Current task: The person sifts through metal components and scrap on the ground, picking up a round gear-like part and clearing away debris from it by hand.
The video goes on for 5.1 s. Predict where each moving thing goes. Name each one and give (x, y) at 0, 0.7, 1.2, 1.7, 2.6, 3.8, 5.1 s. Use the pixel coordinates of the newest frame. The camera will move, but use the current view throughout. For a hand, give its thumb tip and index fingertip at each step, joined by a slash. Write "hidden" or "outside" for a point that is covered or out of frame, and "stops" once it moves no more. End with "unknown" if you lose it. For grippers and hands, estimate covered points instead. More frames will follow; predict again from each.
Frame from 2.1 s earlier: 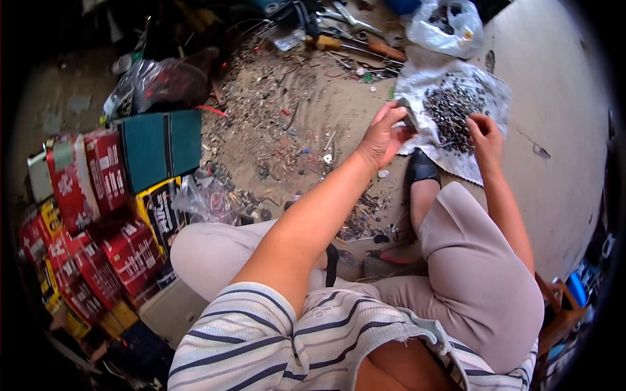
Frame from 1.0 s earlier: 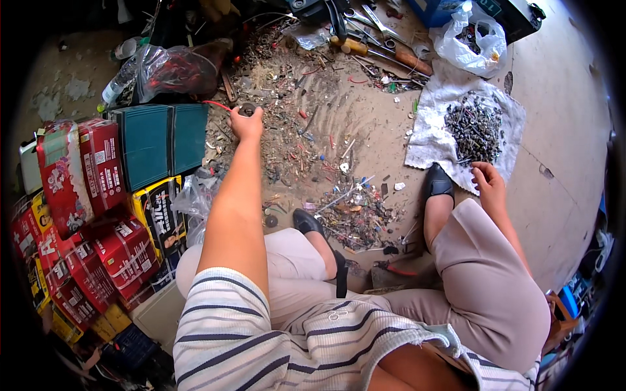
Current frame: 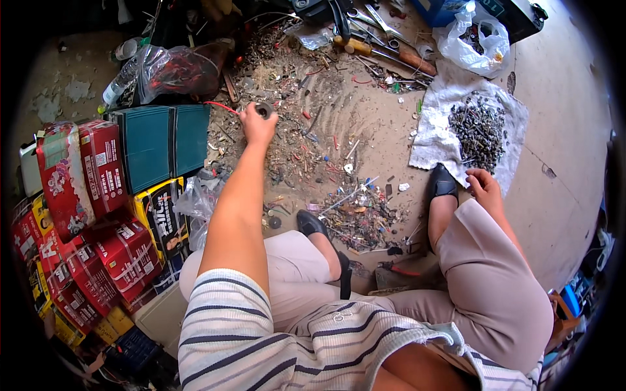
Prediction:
dark ring magnet: (262, 111) (332, 119) (461, 143) (451, 131) (458, 143) (323, 186) (241, 143)
left hand: (275, 114)/(255, 105) (326, 111)/(331, 107) (456, 137)/(463, 133) (441, 120)/(456, 125) (446, 127)/(454, 139) (263, 110)/(264, 107) (249, 138)/(234, 132)
right hand: (471, 177)/(468, 174) (468, 161)/(464, 158) (465, 148)/(469, 147) (477, 142)/(479, 141) (468, 147)/(462, 139) (330, 186)/(332, 179) (328, 180)/(330, 174)

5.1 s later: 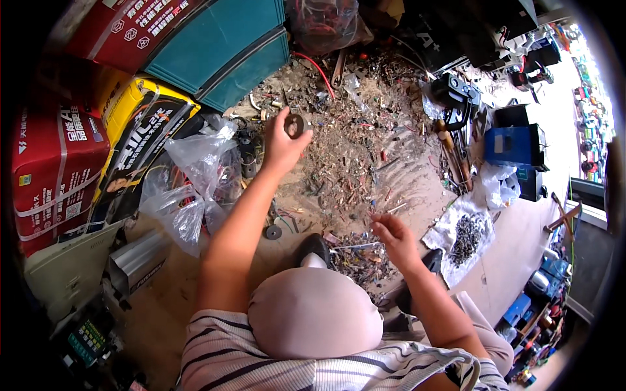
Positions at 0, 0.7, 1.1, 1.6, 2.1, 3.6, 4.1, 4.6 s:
dark ring magnet: (294, 126) (319, 113) (335, 101) (363, 147) (355, 122) (427, 154) (467, 219) (405, 231)
small flat metal plate with a hole: hidden hidden hidden hidden hidden (421, 188) (474, 233) (441, 219)
left hand: (312, 130)/(294, 109) (321, 125)/(316, 95) (338, 115)/(329, 88) (363, 157)/(366, 129) (353, 133)/(352, 108) (425, 127)/(432, 148) (475, 203)/(466, 209) (408, 215)/(403, 219)
right hand: (378, 225)/(375, 219) (366, 236)/(362, 233) (364, 238)/(360, 235) (361, 240)/(357, 237) (361, 243)/(358, 240) (481, 242)/(480, 235) (475, 244)/(475, 240) (444, 220)/(444, 220)

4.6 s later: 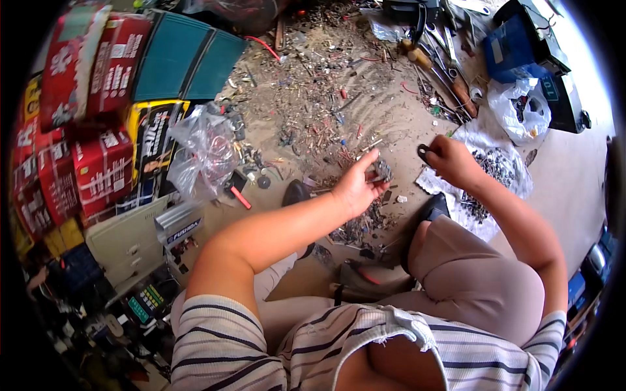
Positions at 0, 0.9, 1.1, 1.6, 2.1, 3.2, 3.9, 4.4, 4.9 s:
dark ring magnet: (379, 170) (458, 184) (473, 199) (480, 199) (486, 191) (479, 183) (476, 187) (479, 197) (477, 196)
small flat metal plate with a hole: (425, 152) (477, 181) hidden hidden hidden hidden hidden hidden hidden
left hand: (375, 151)/(380, 158) (453, 162)/(462, 176) (475, 172)/(480, 188) (487, 177)/(487, 192) (491, 175)/(488, 181) (481, 170)/(481, 174) (475, 173)/(478, 180) (482, 201)/(485, 188) (479, 212)/(484, 188)
right hand: (428, 154)/(434, 155) (488, 183)/(490, 174) (487, 190)/(495, 163) (488, 186)/(483, 180) (492, 183)/(489, 177) (497, 195)/(498, 187) (490, 198)/(491, 191) (479, 199)/(478, 184) (473, 199)/(474, 190)

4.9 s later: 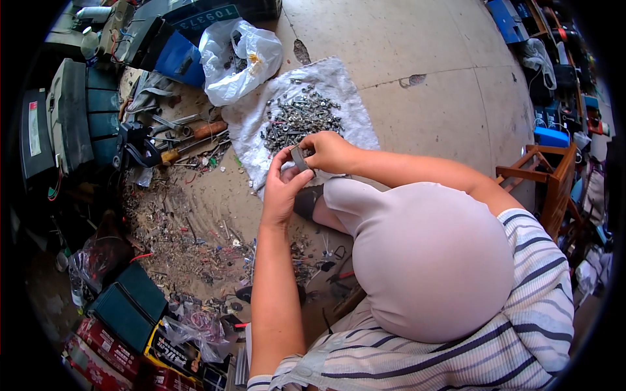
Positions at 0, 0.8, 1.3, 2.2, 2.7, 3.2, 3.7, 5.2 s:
dark ring magnet: (299, 159) (291, 159) (292, 162) (282, 169) (284, 167) (289, 160) stops
left hand: (308, 173)/(294, 147) (283, 165)/(288, 154) (279, 167)/(287, 157) (268, 174)/(276, 161) (269, 173)/(281, 163) (278, 168)/(285, 157) (283, 164)/(288, 156) (281, 162)/(289, 153)
right hand: (303, 163)/(299, 153) (329, 136)/(325, 132) (324, 124)/(324, 118) (330, 132)/(331, 128) (309, 136)/(309, 144) (297, 161)/(296, 138) (302, 149)/(303, 143) (300, 149)/(302, 143)

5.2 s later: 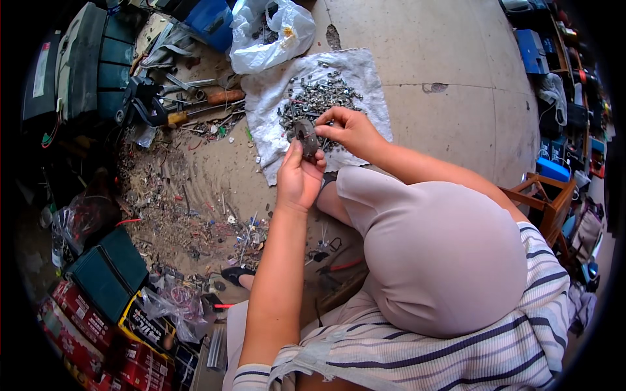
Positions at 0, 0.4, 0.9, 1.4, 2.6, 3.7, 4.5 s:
dark ring magnet: (306, 139) (314, 148) (277, 157) (281, 166) (236, 214) (231, 178) (231, 178)
left hand: (296, 141)/(305, 134) (302, 146)/(315, 141) (266, 158)/(277, 153) (274, 166)/(279, 161) (220, 207)/(234, 203) (197, 227)/(192, 226) (178, 222)/(178, 214)
right hand: (319, 131)/(321, 126) (318, 142)/(321, 139) (334, 120)/(342, 120) (351, 90)/(346, 97) (324, 174)/(321, 175) stops

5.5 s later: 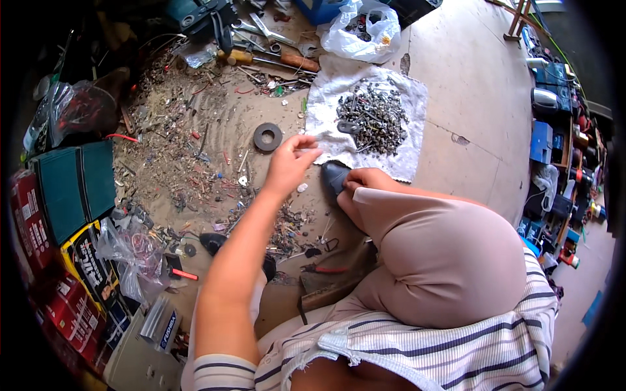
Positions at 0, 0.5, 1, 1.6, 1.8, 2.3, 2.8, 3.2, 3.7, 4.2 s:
left hand: (316, 151)/(313, 145) (209, 256)/(207, 252) (197, 197)/(192, 187) (158, 130)/(156, 129) (157, 131)/(156, 131) (161, 132)/(157, 125) (168, 131)/(170, 125) (183, 142)/(180, 142) (200, 181)/(204, 177) (202, 173)/(209, 168)
right hand: (351, 193)/(353, 192) (360, 138)/(374, 148) (243, 298)/(248, 280) (237, 184)/(236, 166) (272, 175)/(270, 158) (318, 157)/(320, 149) (318, 192)/(321, 183) (258, 180)/(261, 180) (199, 97)/(206, 96) (194, 86)/(202, 83)

